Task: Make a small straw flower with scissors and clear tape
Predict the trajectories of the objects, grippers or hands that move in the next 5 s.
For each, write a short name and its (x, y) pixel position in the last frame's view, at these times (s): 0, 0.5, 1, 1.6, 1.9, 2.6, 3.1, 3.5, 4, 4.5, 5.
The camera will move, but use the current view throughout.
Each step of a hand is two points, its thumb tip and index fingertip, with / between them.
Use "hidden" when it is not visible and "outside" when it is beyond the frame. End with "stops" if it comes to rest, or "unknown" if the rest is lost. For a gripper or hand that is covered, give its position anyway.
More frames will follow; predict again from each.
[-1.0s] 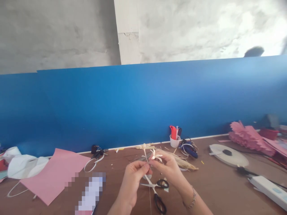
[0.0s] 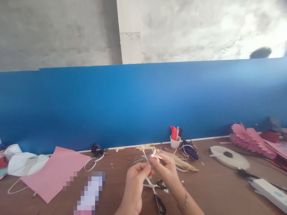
small straw flower sprig on a wire stem: (148, 158) (137, 152) (129, 150) (129, 150) (130, 150) (135, 151) (131, 149) (136, 152) (137, 152) (140, 153) (136, 151)
roll of clear tape: (149, 176) (149, 176) (149, 176) (149, 176) (146, 173) (142, 160) (149, 157) (149, 163) (144, 162) (147, 167) (143, 161)
black-handled scissors: (153, 188) (153, 188) (153, 188) (154, 192) (155, 199) stops
left hand: (151, 165)/(153, 173) (140, 156)/(140, 157) (131, 152)/(131, 153) (131, 151)/(131, 153) (132, 152)/(132, 154) (138, 153)/(135, 159) (134, 151)/(134, 153) (140, 156)/(140, 157) (139, 156)/(139, 157) (143, 157)/(142, 162) (139, 155)/(139, 155)
right hand: (150, 159)/(150, 162) (147, 160)/(146, 155) (157, 161)/(154, 159) (159, 182)/(152, 177) (156, 177)/(148, 173) (148, 165)/(149, 164) (155, 150)/(148, 154) (155, 150)/(151, 162) (152, 166)/(148, 166) (150, 158)/(150, 172) (150, 165)/(146, 169)

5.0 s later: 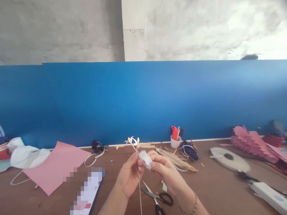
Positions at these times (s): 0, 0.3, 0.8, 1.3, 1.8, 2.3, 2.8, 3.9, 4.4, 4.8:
small straw flower sprig on a wire stem: (136, 149) (139, 151) (137, 150) (139, 151) (137, 151) (140, 151) (134, 148) (141, 153) (137, 151) (139, 150)
roll of clear tape: (145, 159) (149, 164) (147, 162) (148, 161) (146, 157) (145, 155) (143, 157) (149, 167) (145, 159) (153, 166)
left hand: (139, 153)/(139, 153) (142, 154)/(140, 160) (141, 154)/(137, 159) (142, 155)/(138, 159) (141, 156)/(140, 159) (139, 155)/(139, 155) (137, 151)/(136, 154) (144, 157)/(141, 160) (141, 154)/(139, 157) (141, 153)/(140, 158)
right hand: (150, 163)/(145, 167) (150, 157)/(151, 169) (153, 167)/(149, 169) (152, 159)/(149, 164) (153, 155)/(153, 161) (157, 152)/(154, 155) (155, 154)/(152, 155) (162, 160)/(157, 159) (151, 161)/(151, 158) (153, 157)/(152, 157)

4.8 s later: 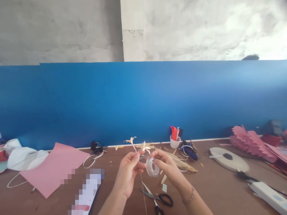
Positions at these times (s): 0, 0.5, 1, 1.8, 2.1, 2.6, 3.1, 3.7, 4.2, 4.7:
small straw flower sprig on a wire stem: (138, 150) (146, 155) (147, 155) (150, 155) (147, 154) (136, 150) (137, 150) (145, 153) stops
roll of clear tape: (152, 167) (153, 169) (154, 170) (155, 170) (153, 168) (143, 160) (145, 157) (153, 153) (158, 151) (154, 152)
left hand: (140, 153)/(140, 159) (147, 160)/(147, 161) (147, 160)/(147, 162) (150, 162)/(149, 164) (147, 160)/(146, 163) (139, 155)/(139, 157) (140, 154)/(141, 154) (147, 160)/(148, 158) (145, 158)/(145, 157) (146, 160)/(147, 158)
right hand: (152, 158)/(152, 157) (153, 159)/(154, 159) (153, 159)/(154, 158) (152, 162)/(154, 158) (153, 158)/(154, 158) (147, 157)/(148, 159) (147, 158)/(147, 157) (148, 156)/(148, 160) (159, 149)/(160, 152) (151, 155)/(150, 157)

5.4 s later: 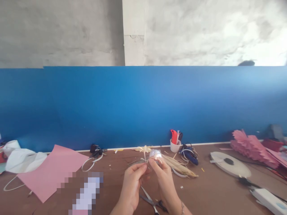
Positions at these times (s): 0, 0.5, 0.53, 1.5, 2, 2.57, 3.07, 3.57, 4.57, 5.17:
small straw flower sprig on a wire stem: (146, 158) (145, 157) (145, 157) (145, 157) (147, 157) (139, 152) (142, 154) (141, 155) (145, 156) (145, 155)
roll of clear tape: (155, 155) (153, 156) (153, 156) (151, 157) (152, 156) (147, 157) (148, 160) (144, 163) (150, 166) (150, 164)
left hand: (147, 165)/(148, 164) (148, 164)/(150, 165) (147, 164)/(149, 164) (148, 164)/(150, 163) (150, 165)/(151, 163) (140, 157)/(141, 155) (142, 160)/(144, 159) (141, 160)/(142, 162) (141, 163)/(143, 165) (137, 162)/(139, 162)
right hand: (150, 160)/(150, 162) (148, 160)/(148, 159) (148, 161)/(148, 158) (148, 162)/(147, 163) (149, 161)/(148, 162) (150, 160)/(150, 150) (147, 167)/(145, 161) (145, 164)/(145, 162) (146, 162)/(149, 167) (144, 163)/(148, 166)

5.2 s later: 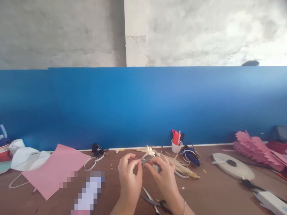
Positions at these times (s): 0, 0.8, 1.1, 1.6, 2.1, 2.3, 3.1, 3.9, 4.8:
small straw flower sprig on a wire stem: (146, 155) (149, 157) (150, 156) (147, 156) (147, 156) (149, 157) (152, 159) (151, 162) (155, 161)
roll of clear tape: (152, 164) (155, 167) (157, 167) (156, 166) (154, 164) (149, 172) (152, 176) (157, 183) (155, 178)
left hand: (138, 162)/(141, 162) (141, 164)/(145, 164) (144, 165)/(146, 163) (144, 161)/(146, 166) (144, 161)/(144, 169) (146, 160)/(144, 166) (154, 167)/(150, 171) (153, 174)/(149, 173) (151, 169)/(152, 173)
right hand: (145, 163)/(149, 167) (147, 161)/(149, 166) (148, 160)/(151, 165) (148, 161)/(150, 165) (148, 162)/(147, 161) (153, 160)/(153, 147) (155, 165)/(154, 166) (159, 168)/(156, 175) (163, 168)/(161, 175)

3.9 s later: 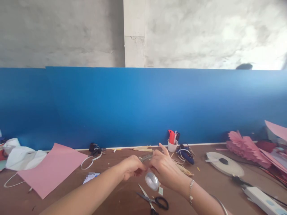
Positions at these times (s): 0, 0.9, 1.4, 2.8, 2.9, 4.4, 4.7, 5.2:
small straw flower sprig on a wire stem: (147, 161) (151, 159) (151, 159) (152, 154) (152, 153) (157, 160) (156, 154) (147, 145)
roll of clear tape: (152, 180) (151, 176) (151, 176) (150, 165) (150, 163) (152, 160) (151, 156) (149, 151)
left hand: (148, 172)/(145, 171) (147, 167)/(148, 171) (146, 169)/(149, 170) (145, 159)/(146, 164) (145, 158)/(146, 164) (154, 170)/(153, 180) (152, 163)/(153, 173) (141, 155)/(145, 155)
right hand: (155, 165)/(151, 173) (158, 166)/(156, 172) (158, 165)/(158, 172) (150, 169)/(156, 166) (149, 170)/(153, 169) (153, 163)/(153, 162) (152, 158)/(152, 159) (149, 154)/(154, 156)

